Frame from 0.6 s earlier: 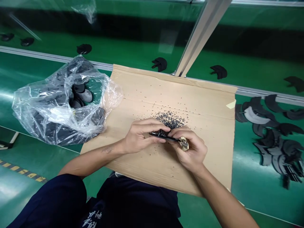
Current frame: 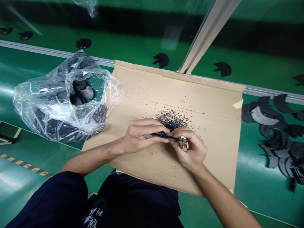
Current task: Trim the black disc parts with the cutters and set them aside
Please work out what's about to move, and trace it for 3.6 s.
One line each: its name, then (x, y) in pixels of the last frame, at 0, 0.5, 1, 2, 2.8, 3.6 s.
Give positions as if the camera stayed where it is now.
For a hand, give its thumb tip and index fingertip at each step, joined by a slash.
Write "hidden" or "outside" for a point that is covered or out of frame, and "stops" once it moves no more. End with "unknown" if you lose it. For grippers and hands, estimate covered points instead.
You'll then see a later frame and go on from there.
yellow-handled cutters: (183, 143) (190, 135) (180, 137) (183, 150) (180, 137) (185, 131)
notched black plastic plate: (169, 137) (165, 134) (166, 136) (167, 133) (169, 139) (135, 82)
round black disc: (160, 134) (160, 132) (163, 135) (164, 132) (165, 136) (132, 80)
left hand: (169, 140)/(173, 132) (166, 136)/(173, 127) (165, 138)/(176, 130) (155, 127)/(169, 127) (161, 134)/(173, 132) (129, 77)/(138, 79)
right hand: (169, 137)/(173, 137) (180, 131)/(179, 126) (178, 132)/(176, 128) (175, 140)/(172, 139) (184, 130)/(179, 129) (185, 127)/(181, 125)

